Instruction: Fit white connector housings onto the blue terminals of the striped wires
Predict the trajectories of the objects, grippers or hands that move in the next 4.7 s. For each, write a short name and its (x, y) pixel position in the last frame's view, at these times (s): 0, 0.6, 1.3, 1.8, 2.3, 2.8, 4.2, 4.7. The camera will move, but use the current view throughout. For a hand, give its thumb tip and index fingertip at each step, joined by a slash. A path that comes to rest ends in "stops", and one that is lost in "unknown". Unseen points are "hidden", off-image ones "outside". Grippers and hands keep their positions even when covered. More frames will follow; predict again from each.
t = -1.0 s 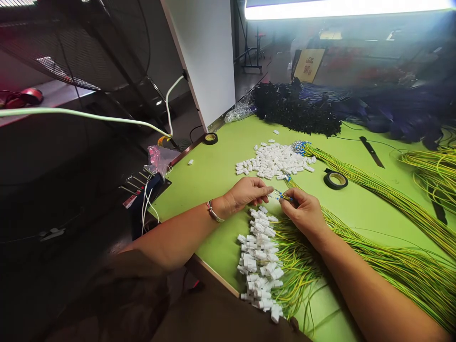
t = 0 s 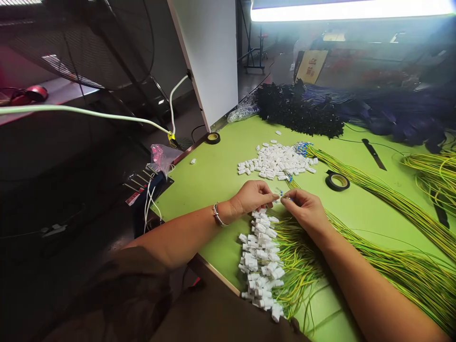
white connector housing: (278, 199) (277, 211) (277, 211) (277, 211) (277, 211) (277, 211) hidden hidden
white connector housing: hidden (248, 170) (269, 188) (275, 195) (275, 198) (275, 197) (270, 207) (270, 207)
white connector housing: hidden hidden hidden hidden hidden hidden (246, 165) (267, 185)
left hand: (282, 199)/(273, 201) (244, 172)/(246, 172) (270, 187)/(268, 186) (279, 192)/(272, 196) (279, 193)/(273, 198) (278, 191)/(272, 196) (243, 170)/(246, 169) (268, 183)/(266, 184)

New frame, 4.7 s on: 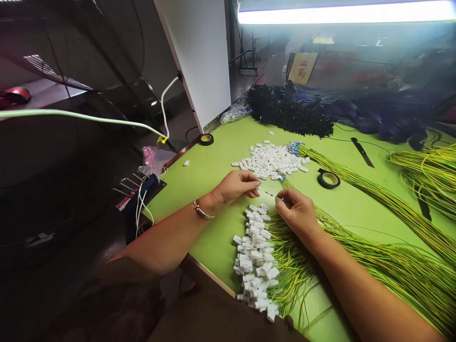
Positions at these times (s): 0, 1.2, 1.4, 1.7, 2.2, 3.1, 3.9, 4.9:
white connector housing: (259, 185) (267, 195) stops
left hand: (261, 182)/(259, 184) (273, 188)/(265, 196) (271, 186)/(263, 195) (271, 189)/(263, 197) (271, 187)/(264, 196) (273, 188)/(265, 195) stops

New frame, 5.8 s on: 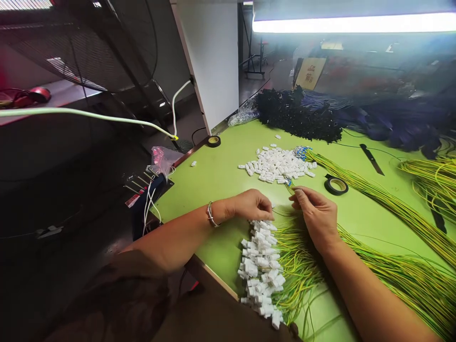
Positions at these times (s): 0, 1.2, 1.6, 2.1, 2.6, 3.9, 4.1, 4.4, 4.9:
small bunch of yellow-green wires with blue terminals: (281, 214) (286, 200) (285, 202) (285, 202) (285, 205) hidden hidden hidden hidden
bunch of yellow-green wires with blue terminals: (292, 188) (292, 188) (292, 188) (292, 188) (292, 188) (296, 189) (314, 182) (296, 188) (297, 192)
white connector housing: hidden (276, 194) (277, 197) (279, 201) (280, 203) hidden hidden hidden hidden
left hand: (274, 216)/(270, 217) (280, 194)/(277, 190) (278, 198)/(278, 193) (282, 203)/(280, 197) (279, 202)/(280, 198) (269, 229)/(282, 240) (269, 230)/(281, 241) (270, 231)/(281, 243) (272, 232)/(284, 240)
right hand: (294, 192)/(291, 190) (284, 199)/(284, 208) (283, 202)/(283, 210) (281, 202)/(286, 211) (284, 206)/(286, 213) (298, 193)/(302, 200) (308, 188)/(310, 191) (290, 192)/(297, 200) (295, 197)/(297, 202)

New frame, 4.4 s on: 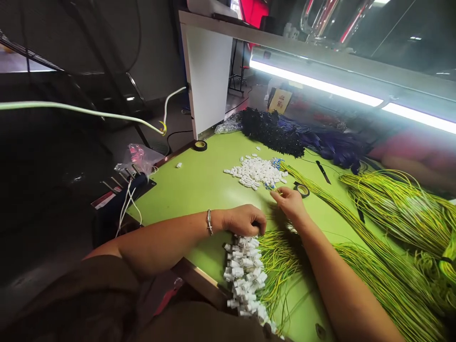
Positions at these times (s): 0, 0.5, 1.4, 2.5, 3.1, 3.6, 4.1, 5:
bunch of yellow-green wires with blue terminals: (274, 191) (275, 194) (280, 193) (276, 197) (275, 199) (275, 198) (271, 201) (275, 195)
white connector housing: hidden hidden (250, 184) (262, 192) (260, 194) (265, 196) (262, 199) (255, 213)
left hand: (253, 229)/(262, 238) (254, 229)/(264, 236) (248, 187)/(250, 186) (264, 192)/(260, 188) (264, 188)/(259, 194) (269, 194)/(262, 196) (267, 199)/(262, 198) (256, 192)/(255, 187)

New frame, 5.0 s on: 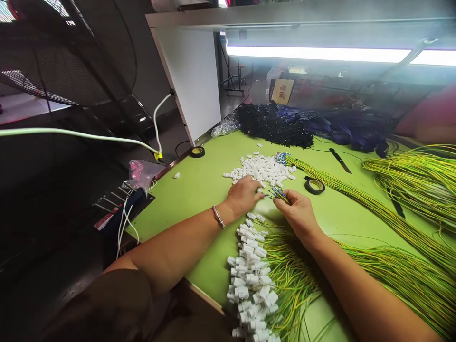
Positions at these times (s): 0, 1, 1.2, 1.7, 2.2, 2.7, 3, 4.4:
white connector housing: (261, 189) (265, 198) (267, 197) (265, 199) (268, 200) (268, 199) (267, 201) (259, 213)
left hand: (262, 193)/(260, 188) (269, 197)/(268, 196) (271, 198)/(267, 201) (272, 201)/(267, 203) (273, 200)/(267, 201) (274, 200)/(267, 200) (273, 203)/(268, 202) (258, 190)/(257, 188)
right hand: (274, 199)/(275, 202) (275, 204)/(273, 204) (274, 205)/(275, 209) (274, 205)/(275, 209) (272, 203)/(272, 206) (272, 204)/(275, 209) stops

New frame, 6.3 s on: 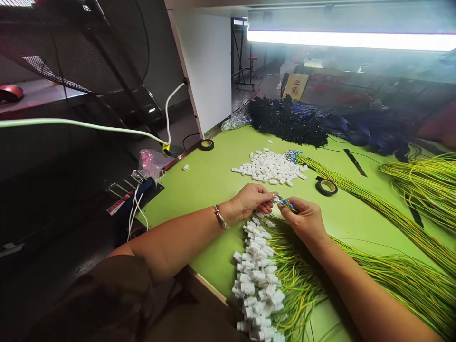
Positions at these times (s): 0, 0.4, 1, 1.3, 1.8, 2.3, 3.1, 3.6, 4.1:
bunch of yellow-green wires with blue terminals: (286, 204) (286, 205) (283, 205) (285, 200) (292, 197) (297, 197) (292, 202) (288, 201) (287, 201)
white connector housing: hidden hidden hidden hidden hidden (236, 161) (273, 197) stops
left hand: (278, 195)/(272, 200) (277, 197)/(273, 202) (273, 201)/(272, 202) (278, 204)/(272, 207) (237, 167)/(240, 164) (238, 165)/(241, 165) (277, 196)/(277, 193) (278, 197)/(276, 198) (276, 198)/(275, 198)
right hand: (281, 206)/(283, 214) (280, 208)/(279, 214) (278, 208)/(278, 213) (280, 201)/(285, 211) (283, 200)/(285, 204) (288, 201)/(289, 205) (286, 206)/(285, 208) stops

